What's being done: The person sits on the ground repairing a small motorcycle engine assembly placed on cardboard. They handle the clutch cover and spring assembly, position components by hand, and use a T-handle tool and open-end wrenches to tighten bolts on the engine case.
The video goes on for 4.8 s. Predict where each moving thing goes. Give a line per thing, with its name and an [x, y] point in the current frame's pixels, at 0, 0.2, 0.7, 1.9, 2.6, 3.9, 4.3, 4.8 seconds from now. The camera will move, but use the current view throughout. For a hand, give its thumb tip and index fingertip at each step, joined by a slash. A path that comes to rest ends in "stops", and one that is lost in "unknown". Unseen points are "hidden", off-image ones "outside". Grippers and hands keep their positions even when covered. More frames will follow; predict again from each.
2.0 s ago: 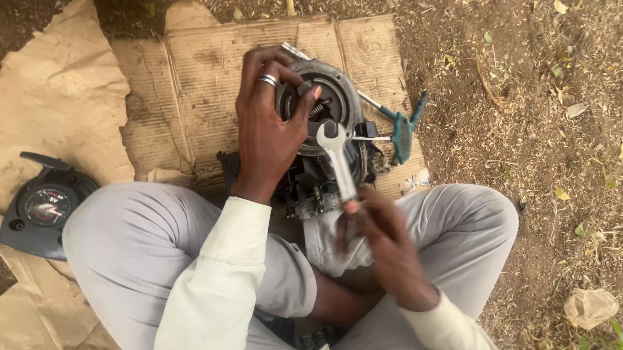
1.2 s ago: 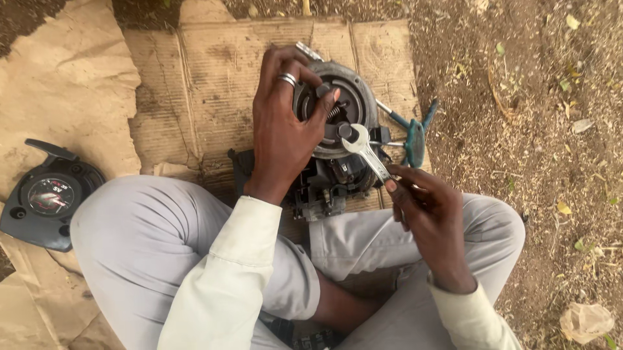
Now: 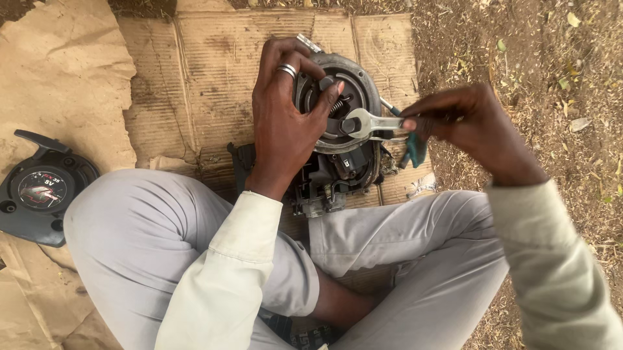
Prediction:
silver open-end wrench: [391, 123] [388, 115] [370, 162] [387, 132] [359, 166] [386, 130] [389, 138] [396, 140]
small engine assembly with clutch: [329, 138] [329, 137] [330, 138] [331, 138] [333, 141] [331, 147] [335, 148] [339, 152]
left hand: [343, 82]/[316, 83] [342, 84]/[316, 83] [343, 83]/[317, 86] [340, 84]/[318, 84] [345, 85]/[327, 84] [345, 173]/[335, 61] [339, 183]/[345, 69] [352, 173]/[346, 79]
right hand: [409, 128]/[401, 120] [411, 112]/[399, 101] [374, 174]/[373, 165] [401, 138]/[391, 127] [363, 175]/[353, 171] [403, 129]/[402, 126] [397, 141]/[402, 143] [381, 152]/[405, 147]

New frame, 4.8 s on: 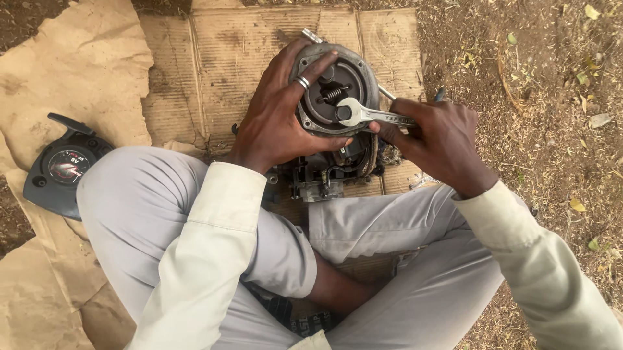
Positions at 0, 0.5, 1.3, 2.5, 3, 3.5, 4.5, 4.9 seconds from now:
silver open-end wrench: [387, 118] [388, 120] [387, 62] [374, 50] [373, 84] [384, 51] [397, 70] [385, 50]
small engine assembly with clutch: [328, 126] [332, 124] [329, 117] [325, 113] [323, 114] [325, 110] [324, 114] [324, 109]
left hand: [342, 149]/[333, 52] [345, 146]/[339, 59] [347, 138]/[329, 38] [347, 133]/[325, 31] [346, 132]/[320, 30] [349, 130]/[325, 27] stops
right hand: [372, 129]/[397, 126] [368, 125]/[405, 123] [381, 59]/[402, 67] [381, 47]/[389, 45] [387, 95]/[387, 97] [386, 47]/[391, 46] [397, 84]/[401, 74] [394, 45]/[394, 41]

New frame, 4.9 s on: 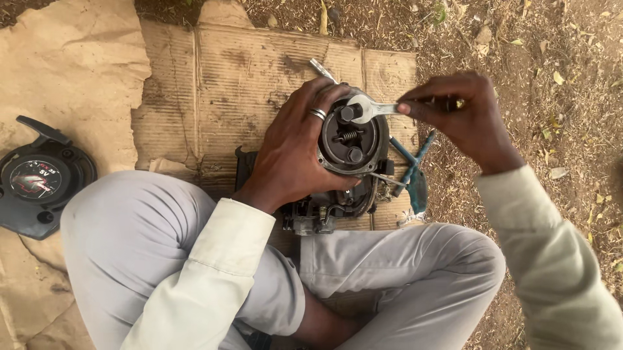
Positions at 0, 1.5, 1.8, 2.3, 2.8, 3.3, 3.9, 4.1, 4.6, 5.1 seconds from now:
silver open-end wrench: [394, 109] [368, 151] [398, 123] [387, 98] [376, 126] [373, 164] [387, 118] [382, 124] [352, 155] [386, 138]
left hand: [354, 184]/[348, 89] [343, 172]/[335, 83] [357, 177]/[348, 79] [355, 177]/[346, 74] [360, 172]/[350, 75] [357, 185]/[350, 82] [358, 176]/[350, 76] [357, 178]/[348, 79] [341, 169]/[349, 71] [357, 177]/[334, 92]
right hand: [404, 107]/[404, 103] [376, 172]/[387, 144] [413, 125]/[415, 117] [391, 101]/[389, 95] [381, 137]/[388, 140] [386, 190]/[383, 178] [392, 123]/[400, 128] [386, 130]/[398, 136] [342, 160]/[360, 128] [396, 144]/[392, 136]

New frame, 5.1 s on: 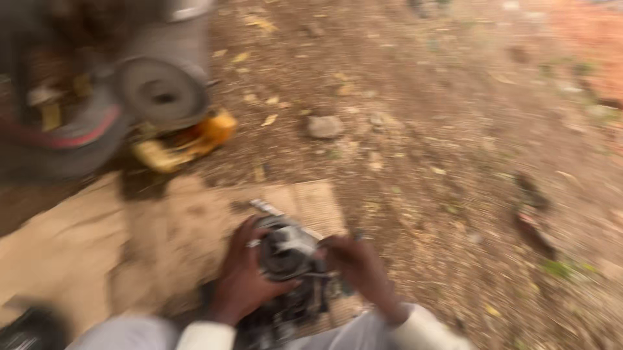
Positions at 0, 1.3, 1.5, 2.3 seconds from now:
silver open-end wrench: [311, 249] [290, 206] [293, 212] [302, 224]
right hand: [320, 252]/[316, 247] [291, 201]/[288, 201] [293, 203]/[288, 205] [303, 230]/[308, 218]

